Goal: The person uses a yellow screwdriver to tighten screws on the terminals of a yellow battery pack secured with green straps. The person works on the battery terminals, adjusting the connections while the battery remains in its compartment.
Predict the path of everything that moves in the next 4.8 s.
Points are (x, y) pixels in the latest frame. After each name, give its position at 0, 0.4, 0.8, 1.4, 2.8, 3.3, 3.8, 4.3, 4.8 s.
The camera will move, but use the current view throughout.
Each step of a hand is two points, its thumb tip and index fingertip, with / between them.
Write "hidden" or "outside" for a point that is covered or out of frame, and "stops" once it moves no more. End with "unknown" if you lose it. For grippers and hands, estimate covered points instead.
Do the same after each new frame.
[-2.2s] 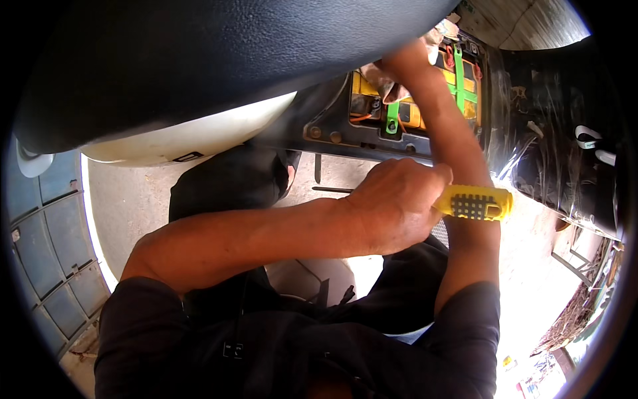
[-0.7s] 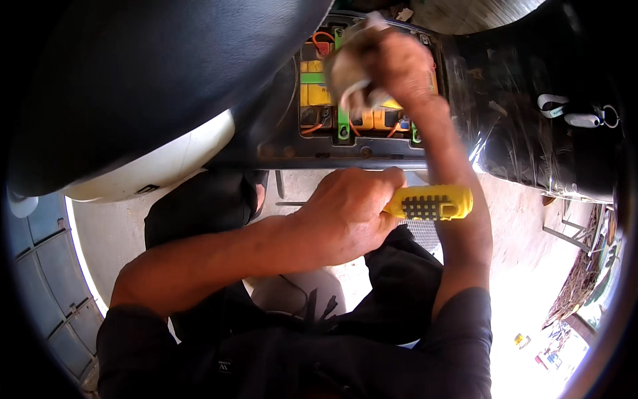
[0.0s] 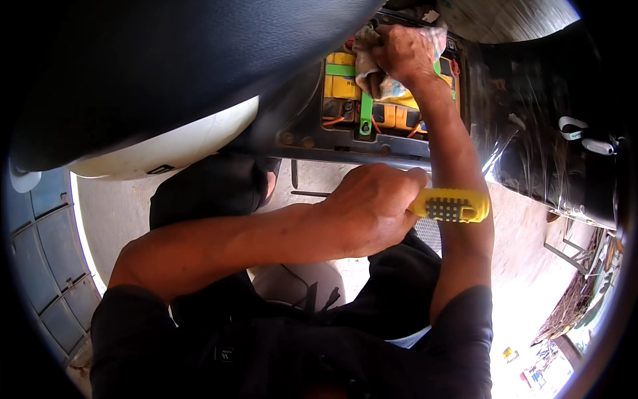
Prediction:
yellow screwdriver: (437, 204) (442, 206) (444, 214) (462, 193) (477, 170) (481, 165) (481, 165) (481, 183) (484, 169)
plaid cloth rag: (391, 63) (390, 51) (414, 69) (406, 125) (441, 95) (446, 90) (420, 101) (447, 103) (445, 78)
left hand: (414, 208)/(413, 198) (414, 209)/(412, 197) (414, 216)/(415, 202) (443, 208)/(441, 191) (448, 173)/(453, 155) (453, 170)/(454, 154) (448, 171)/(452, 156) (450, 180)/(455, 162) (451, 171)/(454, 156)
right hand: (374, 49)/(373, 34) (366, 68)/(361, 61) (388, 74)/(391, 66) (399, 207)/(395, 177) (437, 91)/(437, 81) (392, 72)/(391, 66) (404, 88)/(409, 88) (390, 76)/(397, 73) (386, 67)/(380, 56)

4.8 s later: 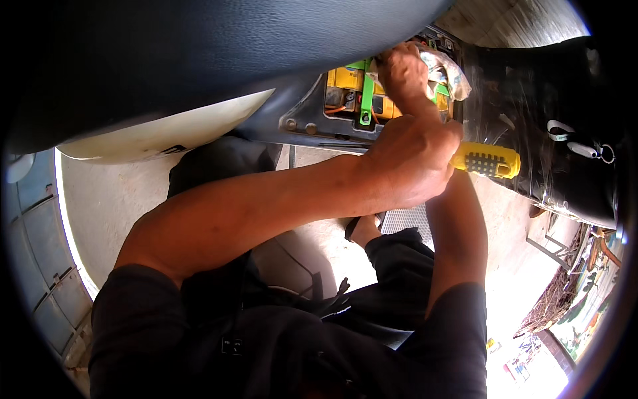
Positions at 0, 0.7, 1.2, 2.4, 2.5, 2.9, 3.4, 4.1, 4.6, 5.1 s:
yellow screwdriver: (475, 159) (457, 149) (452, 155) (491, 140) (488, 139) (483, 136) (484, 140) (483, 138) (501, 136) hidden
plaid cloth rag: (435, 73) (358, 206) (366, 185) stops
left hand: (444, 159)/(447, 146) (429, 155)/(430, 140) (429, 165)/(431, 141) (409, 109)/(409, 99) (408, 108)/(409, 99) (405, 107)/(407, 100) (410, 110)/(410, 102) (413, 109)/(413, 102) (406, 106)/(406, 99) (402, 94)/(406, 85)
right hand: (380, 60)/(376, 50) (413, 194)/(418, 168) (468, 156)/(457, 143) (508, 141)/(513, 141) (504, 136)/(511, 139) (499, 135)/(506, 138) (499, 139)/(510, 143) (496, 131)/(513, 136) (493, 125)/(510, 139) (481, 129)/(505, 123)

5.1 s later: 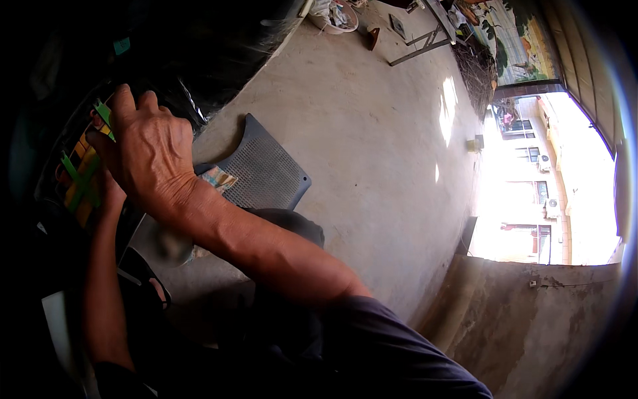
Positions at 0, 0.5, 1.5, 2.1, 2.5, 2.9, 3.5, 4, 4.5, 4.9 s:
yellow screwdriver: hidden hidden (130, 136) (108, 160) (114, 154) (125, 139) (115, 149) (130, 138) (114, 151) (113, 152)
right hand: (115, 142)/(132, 95) (117, 139)/(131, 93) (121, 123)/(149, 90) (102, 158)/(109, 116) (103, 142)/(121, 101) (119, 124)/(138, 88) (107, 144)/(120, 98) (119, 123)/(144, 83) (111, 143)/(122, 103) (106, 150)/(119, 103)

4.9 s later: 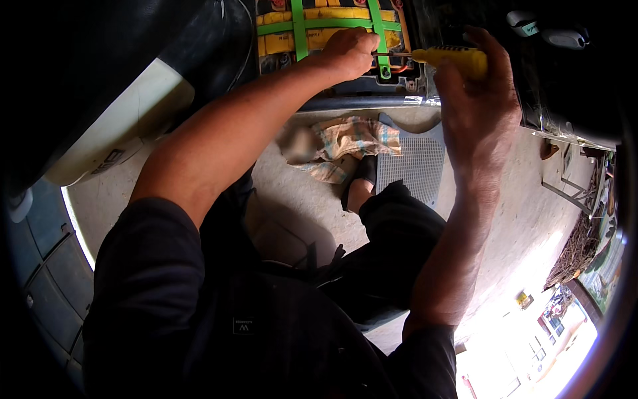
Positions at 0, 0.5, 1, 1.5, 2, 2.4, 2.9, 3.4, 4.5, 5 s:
right hand: (441, 54)/(470, 39) (444, 56)/(463, 39) (445, 62)/(465, 43) (460, 43)/(486, 55) (430, 44)/(463, 25) (455, 46)/(482, 42) (448, 43)/(481, 40) (429, 49)/(467, 21) (435, 47)/(464, 31) (460, 58)/(460, 35)

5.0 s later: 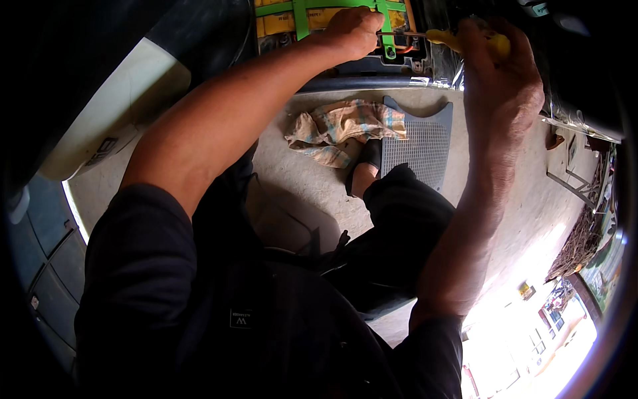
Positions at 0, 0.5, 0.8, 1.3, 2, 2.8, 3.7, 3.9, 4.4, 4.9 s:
right hand: (471, 37)/(471, 13) (477, 39)/(494, 22) (463, 30)/(484, 17) (471, 38)/(491, 35) (466, 33)/(483, 19) (461, 27)/(489, 13) (482, 41)/(491, 37) (458, 36)/(460, 20) (471, 40)/(481, 22) (472, 41)/(490, 29)

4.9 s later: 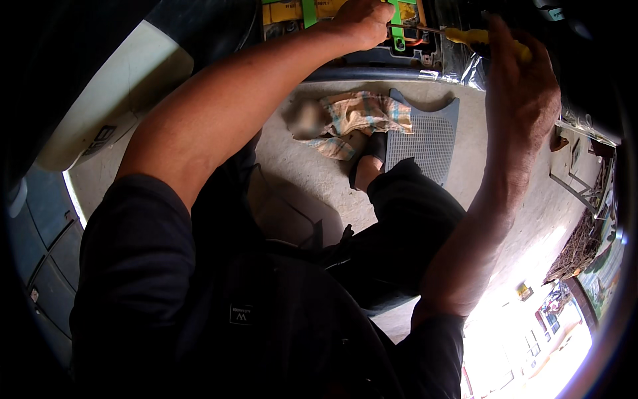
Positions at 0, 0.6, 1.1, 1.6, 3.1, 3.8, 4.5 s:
yellow screwdriver: (460, 36) (461, 31) (471, 23) (462, 22) (479, 29) (491, 40) (501, 46)
right hand: (485, 37)/(503, 26) (492, 11)/(513, 20) (461, 33)/(499, 24) (450, 27)/(482, 12) (462, 24)/(496, 18) (470, 29)/(497, 42) (484, 33)/(508, 52)

